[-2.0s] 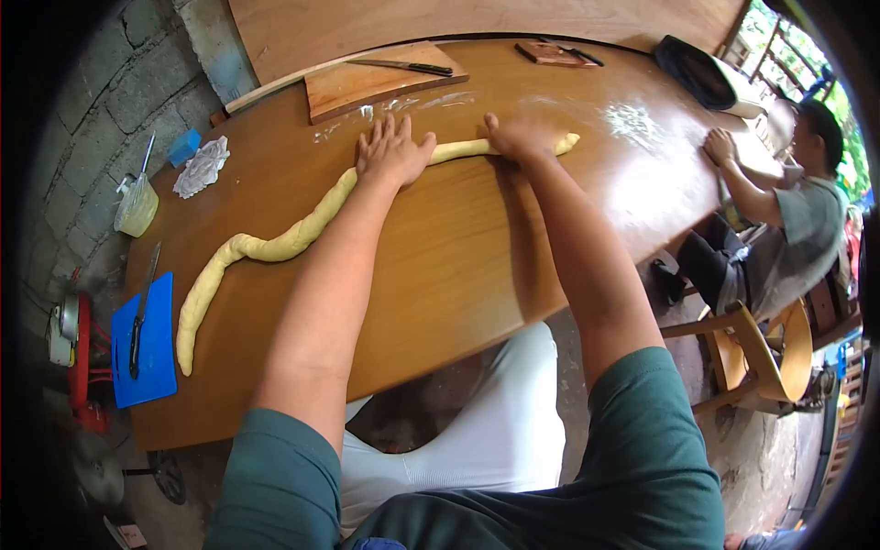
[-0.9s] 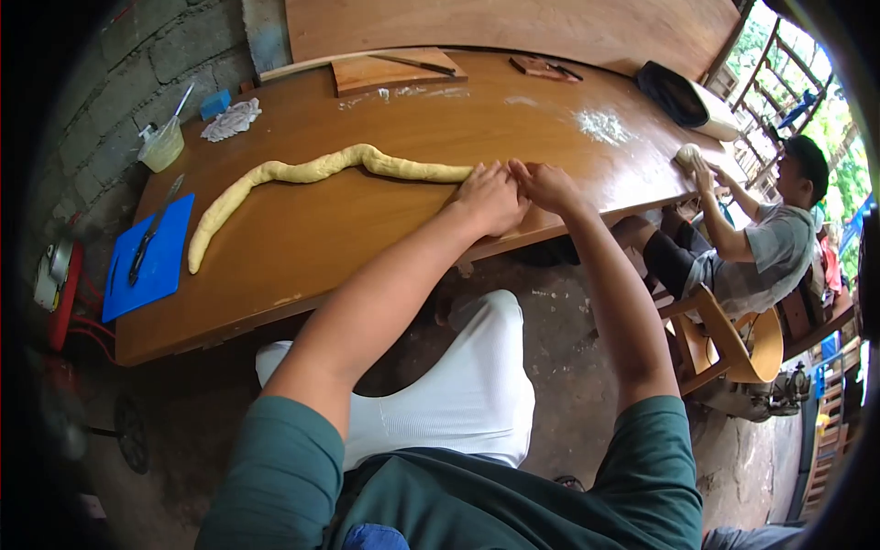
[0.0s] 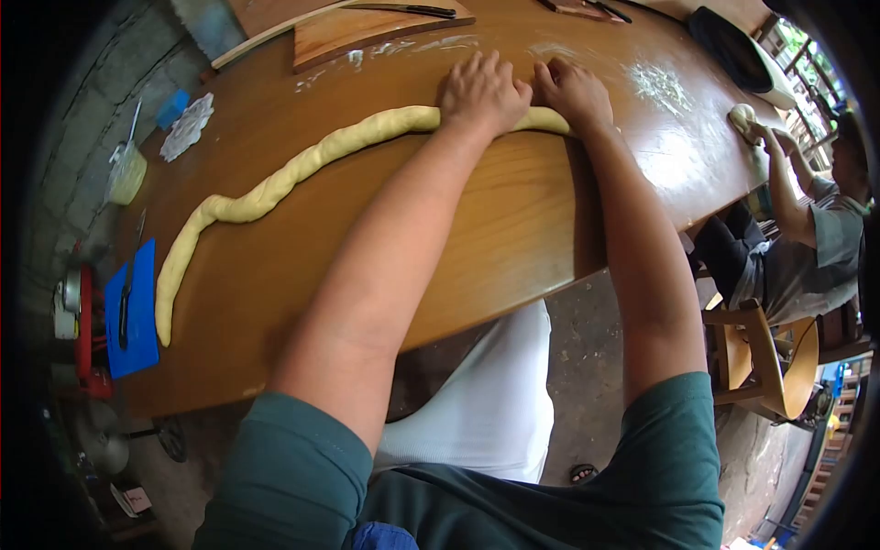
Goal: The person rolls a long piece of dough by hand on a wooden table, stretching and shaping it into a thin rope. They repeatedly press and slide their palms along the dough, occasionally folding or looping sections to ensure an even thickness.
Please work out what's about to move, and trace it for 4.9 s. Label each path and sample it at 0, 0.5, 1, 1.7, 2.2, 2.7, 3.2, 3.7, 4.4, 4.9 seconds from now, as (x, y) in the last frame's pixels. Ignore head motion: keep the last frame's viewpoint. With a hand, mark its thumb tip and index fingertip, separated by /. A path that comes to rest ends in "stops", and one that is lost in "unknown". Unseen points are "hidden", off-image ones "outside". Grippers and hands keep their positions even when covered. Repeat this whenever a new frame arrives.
long yellow dough rope: (346, 139) (275, 193) (300, 173) (312, 120) (298, 138) (320, 180) (337, 140) (391, 92) (348, 133) (366, 206)
left hand: (518, 80)/(502, 59) (470, 228)/(478, 188) (468, 224)/(447, 148) (398, 23)/(388, 17) (408, 122)/(375, 89) (336, 207)/(338, 157) (393, 120)/(377, 92) (400, 35)/(388, 22) (398, 122)/(368, 94) (365, 254)/(355, 200)
right hand: (539, 64)/(551, 76) (572, 232)/(576, 210) (468, 146)/(511, 110) (470, 25)/(495, 25) (466, 118)/(489, 97) (575, 195)/(596, 179) (400, 112)/(441, 87) (410, 42)/(438, 31) (404, 105)/(431, 90) (417, 234)/(439, 190)

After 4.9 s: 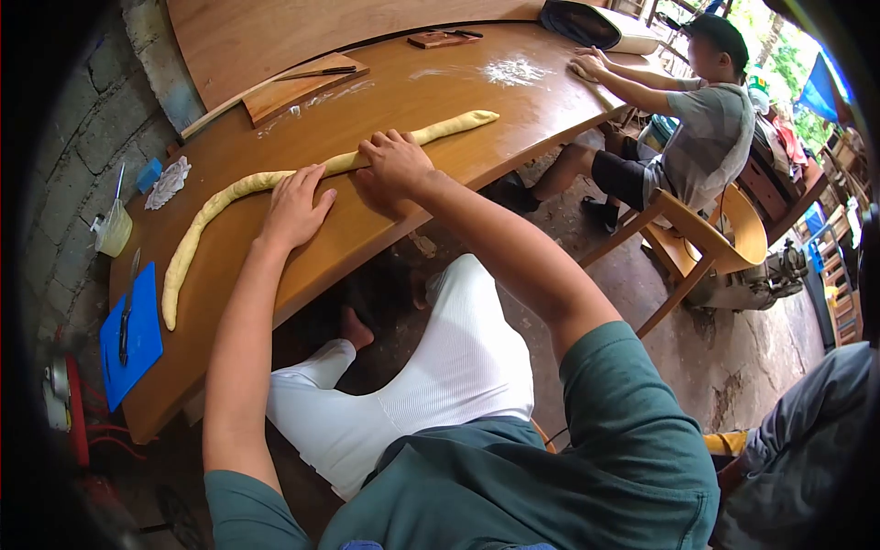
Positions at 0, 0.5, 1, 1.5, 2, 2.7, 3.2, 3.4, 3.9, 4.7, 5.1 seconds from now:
long yellow dough rope: (327, 166) (314, 154) (285, 144) (273, 153) (255, 183) (256, 172) (253, 153) (257, 151) (256, 175) (248, 181) (244, 166)
left hand: (331, 193)/(320, 167) (326, 147)/(314, 139) (319, 91)/(301, 87) (313, 109)/(297, 105) (306, 187)/(304, 167) (239, 166)/(230, 163) (229, 133)/(218, 132) (234, 142)/(220, 137) (246, 190)/(237, 183) unknown
right hand: (359, 175)/(367, 152) (326, 153)/(339, 132) (319, 96)/(336, 84) (315, 105)/(326, 99) (352, 160)/(353, 150) (259, 159)/(287, 140) (261, 115)/(276, 108) (259, 126)/(271, 117) (260, 182)/(273, 161) (233, 195)/(257, 161) (230, 147)/(248, 128)

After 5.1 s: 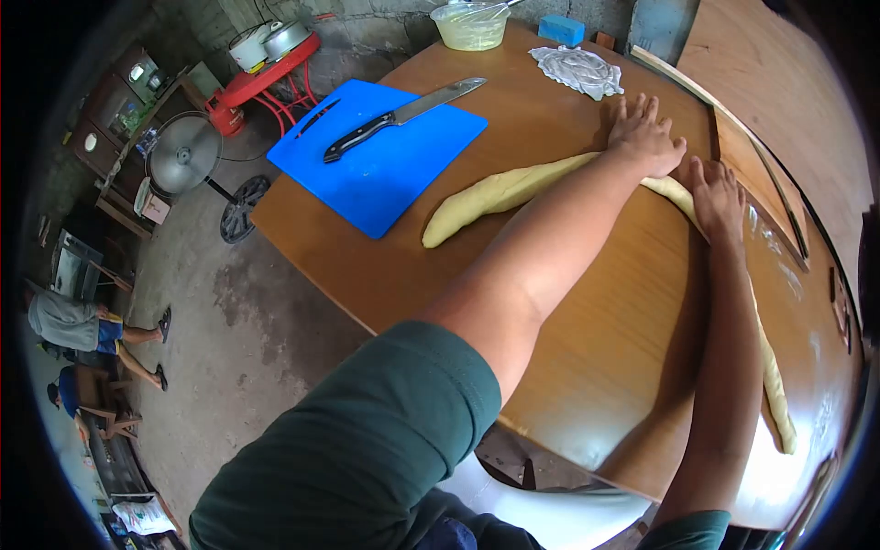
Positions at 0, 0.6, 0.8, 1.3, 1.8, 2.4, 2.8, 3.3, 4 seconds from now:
long yellow dough rope: (677, 192) (675, 207) (676, 232) (670, 310) (669, 271) (680, 196) (683, 199) (680, 250) (684, 281)
left hand: (681, 144)/(664, 120) (674, 177)/(661, 142) (671, 212)/(658, 170) (626, 324)/(640, 267) (663, 278)/(665, 229) (688, 147)/(673, 108) (688, 158)/(678, 118) (668, 253)/(664, 199) (678, 268)/(664, 222)
right hand: (692, 161)/(715, 164) (688, 184)/(697, 175) (680, 221)/(691, 210) (662, 354)/(693, 316) (658, 255)/(683, 239) (703, 159)/(723, 162) (703, 164)/(714, 168) (676, 260)/(695, 248) (679, 274)/(695, 253)

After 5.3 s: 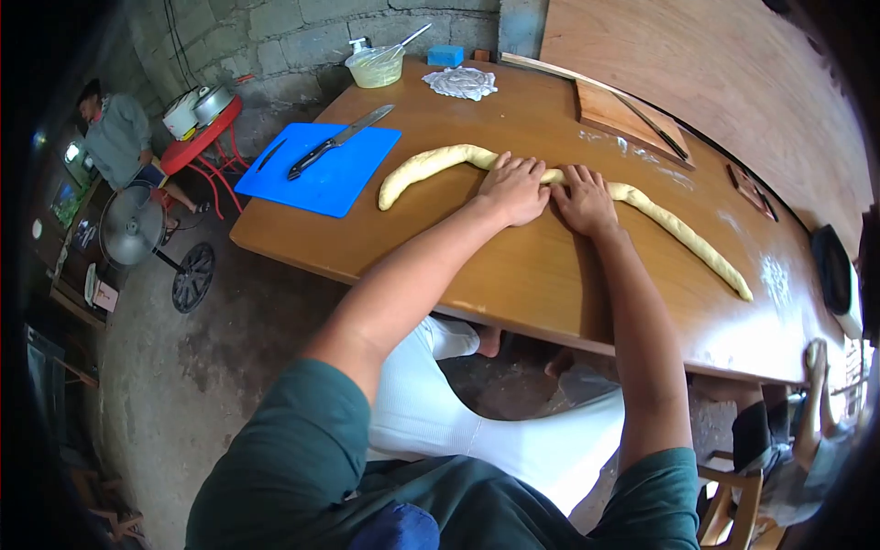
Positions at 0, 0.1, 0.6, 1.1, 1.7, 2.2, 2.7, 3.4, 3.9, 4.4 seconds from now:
long yellow dough rope: (567, 180) (574, 189) (571, 200) (554, 160) (555, 149) (574, 177) (579, 187) (584, 221) (579, 226) (566, 179)
left hand: (548, 189)/(539, 162) (543, 207)/(542, 177) (475, 185)/(472, 151) (475, 116)/(462, 101) (483, 112)/(475, 97) (473, 174)/(467, 156) (468, 216)/(467, 202) (472, 213)/(452, 199) (494, 211)/(493, 182) (502, 121)/(483, 105)
right hand: (556, 185)/(563, 167) (565, 197)/(572, 180) (538, 201)/(545, 180) (488, 118)/(525, 113) (492, 110)/(506, 104) (516, 156)/(547, 143) (559, 58)/(574, 82) (542, 224)/(566, 214) (490, 198)/(517, 182) (510, 118)/(528, 118)

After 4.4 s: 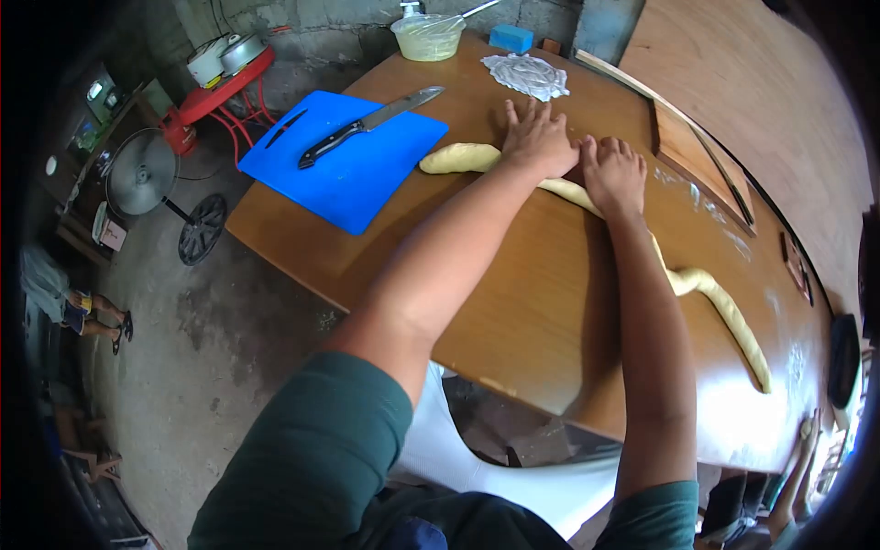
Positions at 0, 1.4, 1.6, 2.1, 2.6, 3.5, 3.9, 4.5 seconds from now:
long yellow dough rope: (635, 231) (646, 292) (634, 293) (633, 268) (626, 216) (640, 237) (651, 283) (639, 264)
left hand: (577, 141)/(556, 113) (480, 245)/(471, 216) (479, 274)/(480, 242) (517, 182)/(505, 149) (538, 106)/(523, 86) (516, 205)/(510, 172) (437, 238)/(457, 217) (511, 216)/(517, 175)
right hand: (588, 141)/(606, 143) (655, 290)/(665, 294) (636, 278)/(650, 268) (529, 184)/(555, 175) (552, 107)/(573, 110) (537, 207)/(553, 187) (589, 285)/(604, 270) (506, 201)/(535, 184)

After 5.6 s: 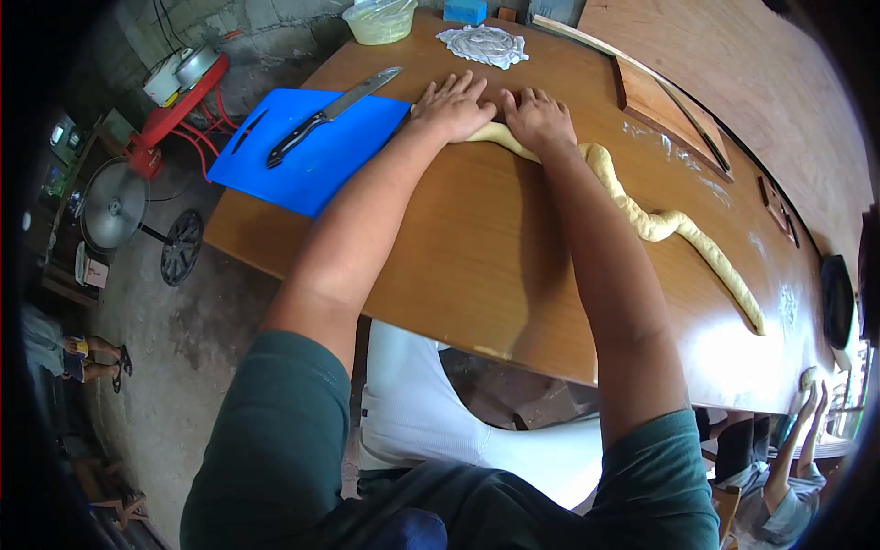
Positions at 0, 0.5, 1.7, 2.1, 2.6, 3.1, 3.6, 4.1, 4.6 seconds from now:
long yellow dough rope: (605, 172) (622, 215) (615, 170) (613, 175) (630, 215) (621, 234) (601, 233) (620, 239) (625, 180)
left hand: (490, 105)/(479, 78) (460, 228)/(443, 165) (486, 71)/(467, 53) (487, 102)/(479, 75) (468, 199)/(465, 182) (386, 225)/(390, 196) (546, 262)/(545, 206) (538, 247)/(533, 192) (550, 108)/(522, 82)
right hand: (505, 94)/(525, 92) (497, 211)/(524, 171) (511, 71)/(538, 71) (507, 94)/(524, 95) (510, 224)/(524, 189) (637, 244)/(657, 230) (696, 273)/(710, 264) (546, 242)/(570, 202) (570, 119)/(592, 114)

